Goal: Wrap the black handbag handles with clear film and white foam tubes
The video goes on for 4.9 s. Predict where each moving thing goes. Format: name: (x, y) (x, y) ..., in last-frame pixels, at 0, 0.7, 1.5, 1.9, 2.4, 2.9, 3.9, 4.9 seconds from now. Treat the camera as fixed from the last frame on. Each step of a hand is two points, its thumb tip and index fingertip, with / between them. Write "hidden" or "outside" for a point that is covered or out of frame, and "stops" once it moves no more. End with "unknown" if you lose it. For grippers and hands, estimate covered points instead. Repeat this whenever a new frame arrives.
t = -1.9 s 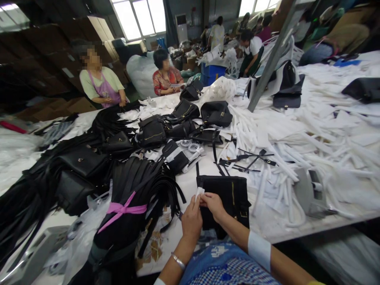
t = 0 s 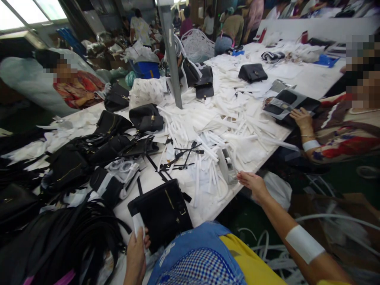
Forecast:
black handbag with gold zipper: (160, 214) (160, 214) (160, 214) (160, 214) (160, 214) (157, 218) (153, 221) (154, 224)
white foam wrap on strap: (139, 226) (133, 230) (128, 238) (125, 239) (128, 243) (126, 249) (126, 253) (118, 260)
left hand: (144, 227)/(145, 228) (136, 231)/(140, 233) (130, 238)/(135, 241) (127, 240)/(133, 240) (127, 240)/(131, 237) (125, 245)/(130, 243) (124, 245)/(129, 243) (108, 266)/(103, 254)
right hand: (240, 173)/(238, 174) (162, 214)/(163, 217) (125, 233)/(136, 233) (126, 232)/(137, 234) (127, 234)/(136, 235) (122, 241)/(124, 242) (134, 239)/(139, 236) (126, 280)/(129, 275)

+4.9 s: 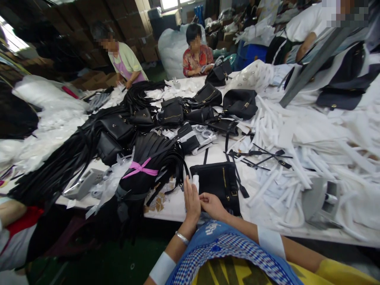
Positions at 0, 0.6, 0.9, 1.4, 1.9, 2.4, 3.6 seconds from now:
left hand: (193, 185)/(188, 177) (196, 194)/(203, 198) (202, 197)/(202, 198) (201, 197)/(202, 198) (200, 198)/(201, 198) (204, 198)/(203, 198) (204, 202)/(203, 198)
right hand: (197, 202)/(198, 201) (198, 198)/(198, 203) (201, 204)/(203, 208) (349, 217)/(339, 216) (360, 234)/(353, 234) (279, 212)/(278, 211) (202, 201)/(202, 197)

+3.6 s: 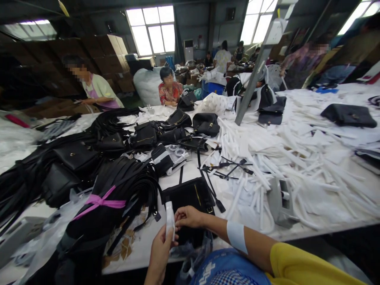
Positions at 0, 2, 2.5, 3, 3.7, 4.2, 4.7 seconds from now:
black handbag with gold zipper: (189, 207) (189, 207) (189, 207) (185, 200) (186, 205) stops
white foam sheet: hidden (211, 141) (221, 141) (213, 131) (223, 201) (205, 203) (202, 200)
right hand: (174, 226)/(175, 222) (216, 144)/(213, 143) (221, 144)/(219, 143) (216, 133)/(215, 133) (228, 198)/(226, 195) (208, 199)/(206, 197) (203, 198)/(201, 196)

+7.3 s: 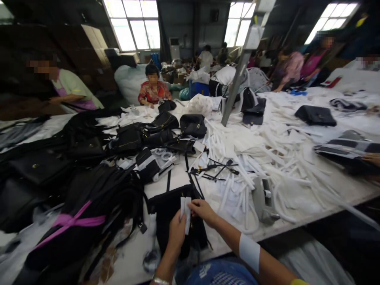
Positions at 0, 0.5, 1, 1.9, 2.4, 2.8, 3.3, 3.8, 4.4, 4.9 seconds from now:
left hand: (187, 213)/(187, 207) (182, 218)/(184, 202) (185, 212)/(186, 208) (192, 213)/(191, 218) stops

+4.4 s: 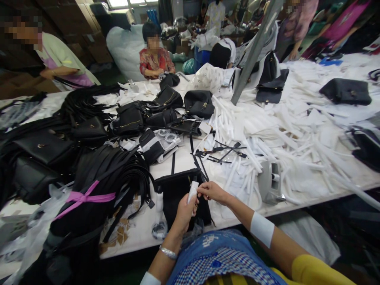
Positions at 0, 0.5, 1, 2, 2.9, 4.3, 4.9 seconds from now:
left hand: (196, 195)/(198, 198) (197, 195)/(198, 197) (198, 196)/(199, 197) (197, 197)/(196, 192) (198, 196)/(201, 198) (195, 208)/(195, 202) (193, 207)/(192, 204)
right hand: (197, 189)/(199, 195) (198, 191)/(197, 194) (194, 191)/(191, 186) (187, 188)/(192, 181) (202, 205)/(203, 201) (199, 204)/(197, 203) (286, 189)/(285, 187)

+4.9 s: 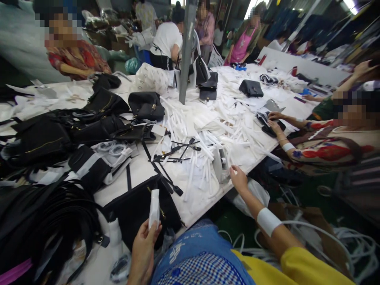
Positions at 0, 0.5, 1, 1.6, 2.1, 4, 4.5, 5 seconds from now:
right hand: (230, 169)/(229, 167) (239, 172)/(237, 174) (226, 183)/(229, 185) (154, 217)/(158, 221) (158, 218)/(164, 223) outside (152, 215)/(157, 222) (153, 215)/(159, 222)

